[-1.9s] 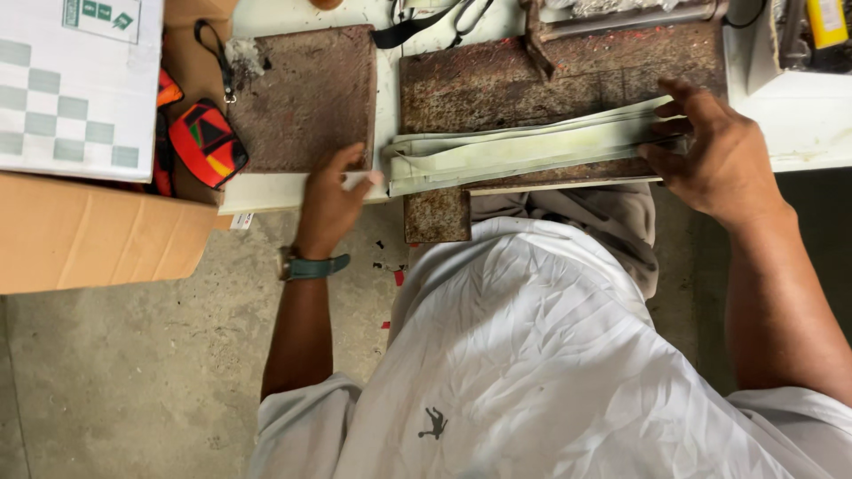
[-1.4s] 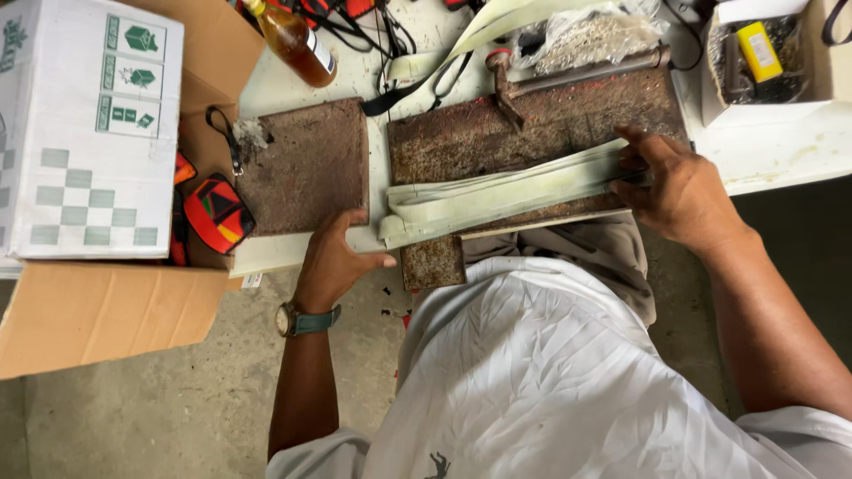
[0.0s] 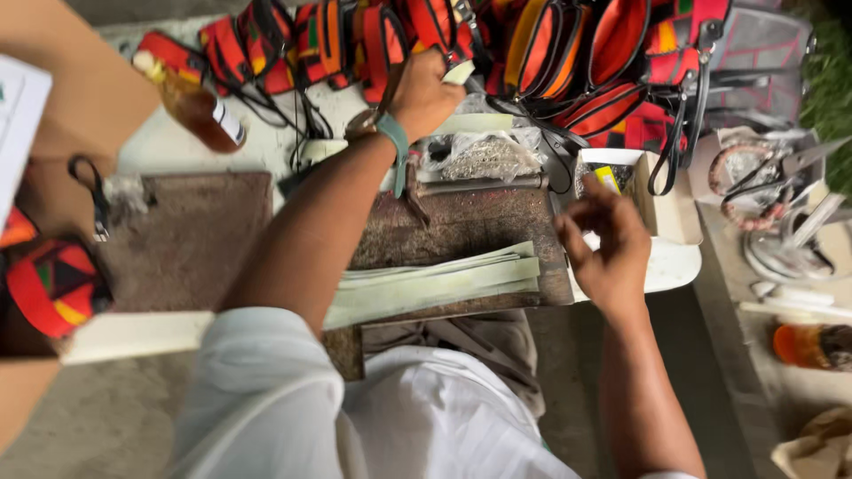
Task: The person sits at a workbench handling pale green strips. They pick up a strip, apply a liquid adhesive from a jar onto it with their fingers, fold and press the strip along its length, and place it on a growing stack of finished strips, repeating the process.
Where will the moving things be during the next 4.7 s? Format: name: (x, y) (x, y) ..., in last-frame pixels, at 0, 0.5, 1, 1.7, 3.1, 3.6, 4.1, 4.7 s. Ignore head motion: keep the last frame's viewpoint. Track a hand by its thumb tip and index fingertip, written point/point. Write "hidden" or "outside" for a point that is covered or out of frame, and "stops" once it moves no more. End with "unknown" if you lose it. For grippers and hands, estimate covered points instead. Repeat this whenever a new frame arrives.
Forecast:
pale green strip with black backing: (458, 73) (456, 219) (432, 287) (420, 288) hidden hidden hidden hidden
pale green strip with black backing: (459, 124) (459, 124) (459, 124) (459, 124) hidden (445, 254) (441, 266) (432, 290)
left hand: (458, 91)/(446, 84) (408, 244)/(417, 201) (339, 299)/(337, 291) (261, 297)/(251, 283) (323, 218)/(310, 186) (428, 267)/(437, 220) (349, 311)/(334, 300) (320, 296)/(311, 290)
right hand: (561, 221)/(584, 182) (553, 206)/(585, 167) (542, 259)/(560, 223) (512, 291)/(519, 241) unknown

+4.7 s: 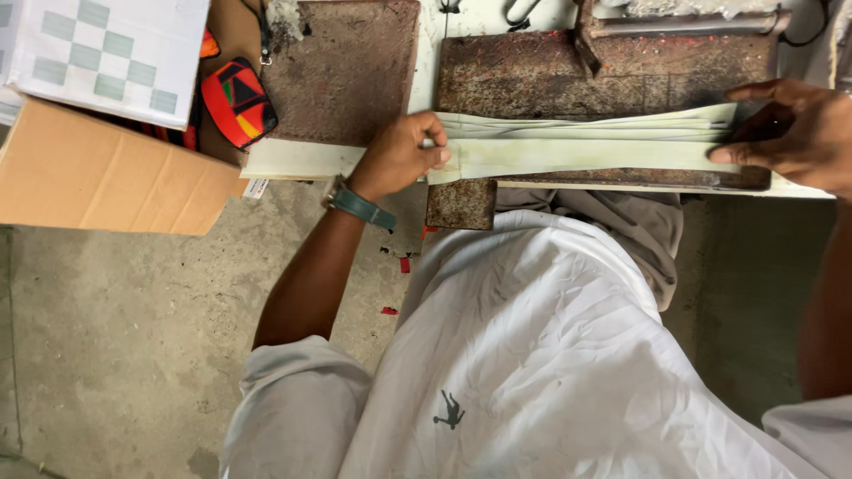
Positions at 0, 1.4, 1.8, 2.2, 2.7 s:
stack of pale green strips: (583, 133) (599, 149) (576, 130) (608, 116) outside
left hand: (451, 150)/(443, 143) (583, 162)/(582, 131) (615, 126)/(613, 98) (660, 90)/outside outside
right hand: (722, 148)/(739, 96) (670, 174)/(679, 82) (710, 120)/(710, 17) (781, 40)/outside (634, 2)/outside

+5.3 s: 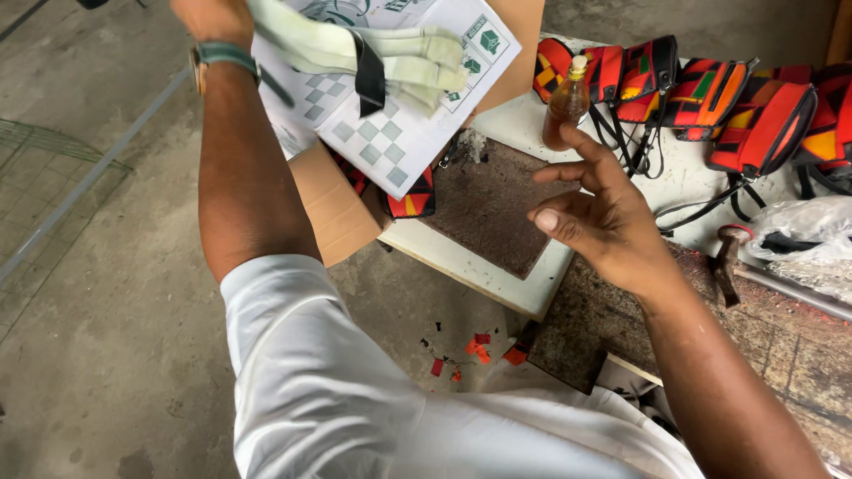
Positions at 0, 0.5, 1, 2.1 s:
right hand: (542, 219)/(565, 132) (533, 236)/(554, 155) (540, 229)/(558, 149) (568, 257)/(599, 169)

